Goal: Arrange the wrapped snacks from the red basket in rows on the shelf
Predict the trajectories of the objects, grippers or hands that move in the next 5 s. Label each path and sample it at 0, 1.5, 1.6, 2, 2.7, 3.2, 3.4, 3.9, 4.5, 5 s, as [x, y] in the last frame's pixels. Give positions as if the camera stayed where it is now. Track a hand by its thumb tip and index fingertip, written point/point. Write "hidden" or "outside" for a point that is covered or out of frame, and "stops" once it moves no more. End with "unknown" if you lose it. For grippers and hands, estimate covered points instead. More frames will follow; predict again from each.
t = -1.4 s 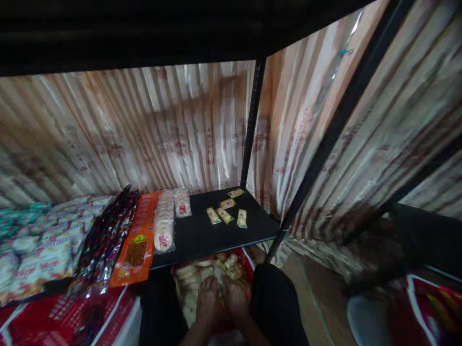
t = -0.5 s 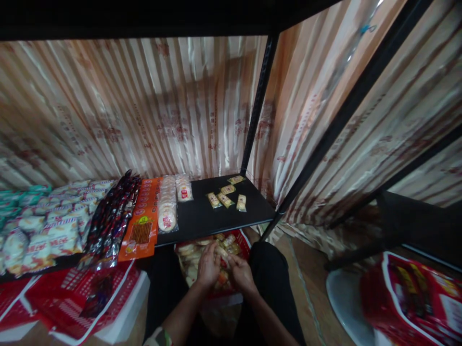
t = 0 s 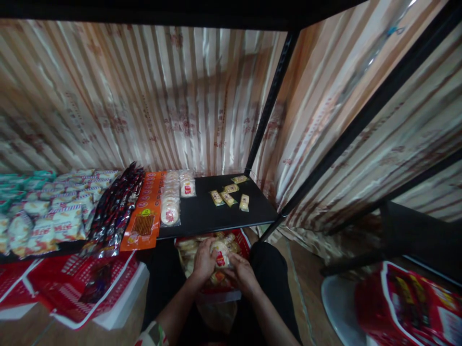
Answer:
round white rice cracker pack with red label: [220, 255] [203, 222] [202, 220] [199, 212] [194, 201] [191, 196] [190, 194] stops
left hand: [214, 251]/[215, 241] [196, 223]/[196, 218] [194, 222]/[194, 216] [194, 221]/[190, 211] [195, 218]/[190, 204] [193, 211]/[188, 199] stops

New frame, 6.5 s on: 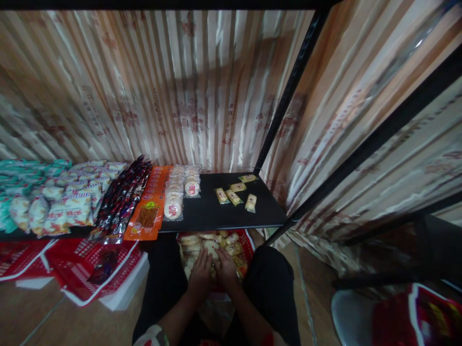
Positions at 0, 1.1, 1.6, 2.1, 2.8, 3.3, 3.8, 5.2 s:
round white rice cracker pack with red label: hidden [210, 261] [210, 253] [208, 248] [206, 247] [204, 248] [202, 243] [202, 222]
left hand: [207, 271]/[211, 256] [205, 266]/[209, 260] [204, 256]/[209, 254] [200, 246]/[205, 245] [198, 239]/[199, 233] [197, 241]/[199, 238] [195, 240]/[195, 238] [195, 219]/[195, 214]
right hand: [217, 261]/[214, 252] [215, 261]/[212, 257] [217, 251]/[215, 247] [215, 242]/[212, 238] unknown

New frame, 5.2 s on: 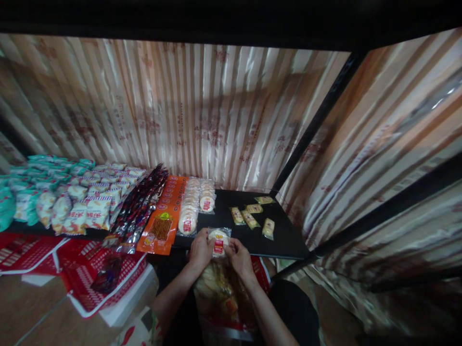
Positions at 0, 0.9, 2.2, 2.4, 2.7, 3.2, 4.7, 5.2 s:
round white rice cracker pack with red label: [219, 243] [210, 216] [208, 207] stops
left hand: [211, 240]/[211, 233] [209, 235]/[208, 218] [210, 227]/[207, 213] [210, 226]/[207, 214] [213, 232]/[211, 220] [220, 262]/[222, 247] [210, 280]/[213, 264] [212, 280]/[214, 265]
right hand: [225, 245]/[225, 243] [216, 219]/[215, 218] [213, 211]/[214, 207] [215, 213]/[216, 208] [219, 219]/[218, 213] [225, 248]/[220, 242] [220, 265]/[213, 258] [219, 266]/[212, 260]

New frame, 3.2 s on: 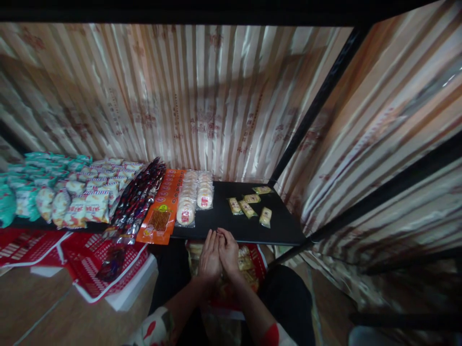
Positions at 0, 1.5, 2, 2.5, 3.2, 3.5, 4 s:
round white rice cracker pack with red label: hidden hidden hidden [216, 259] [229, 268] [228, 267] [218, 253]
left hand: [218, 251]/[220, 236] [209, 267]/[212, 253] [211, 268]/[213, 254] [211, 271]/[215, 260] [222, 277]/[222, 262] [221, 273]/[221, 259] [212, 257]/[209, 243]
right hand: [222, 237]/[217, 231] [218, 253]/[212, 247] [218, 254]/[211, 249] unknown

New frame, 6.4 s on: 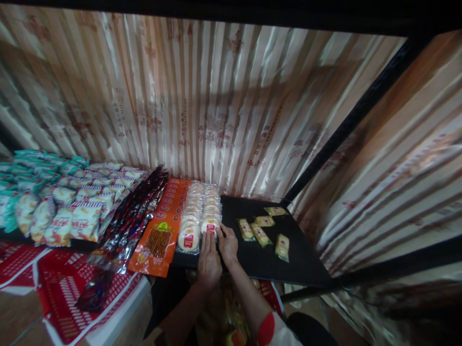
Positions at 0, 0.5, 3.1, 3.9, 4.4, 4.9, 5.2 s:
left hand: [212, 253]/[212, 234] [214, 251]/[214, 235] [208, 287]/[214, 282] [223, 309]/[227, 299] [230, 305]/[232, 298] [225, 300]/[225, 288] [220, 294]/[216, 276]
right hand: [219, 228]/[218, 224] [220, 235]/[218, 225] [217, 289]/[211, 275] [243, 309]/[239, 300] [253, 308]/[244, 308] [247, 304]/[239, 311] [244, 301]/[235, 307]

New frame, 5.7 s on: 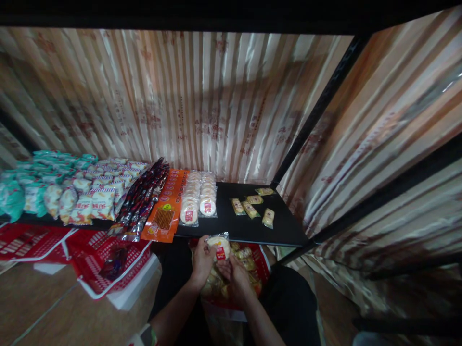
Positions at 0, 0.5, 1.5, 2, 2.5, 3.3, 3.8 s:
round white rice cracker pack with red label: [219, 249] [217, 239] [213, 219] [210, 212] [209, 211] [208, 208] [207, 206]
left hand: [214, 247]/[210, 238] [212, 238]/[212, 233] [208, 233]/[208, 220] [211, 234]/[210, 218] [210, 233]/[209, 218] stops
right hand: [229, 250]/[225, 257] [228, 245]/[226, 242] [218, 220]/[217, 223] [217, 213]/[216, 214] [213, 214]/[215, 212] [213, 211]/[215, 207] [214, 212]/[218, 206]

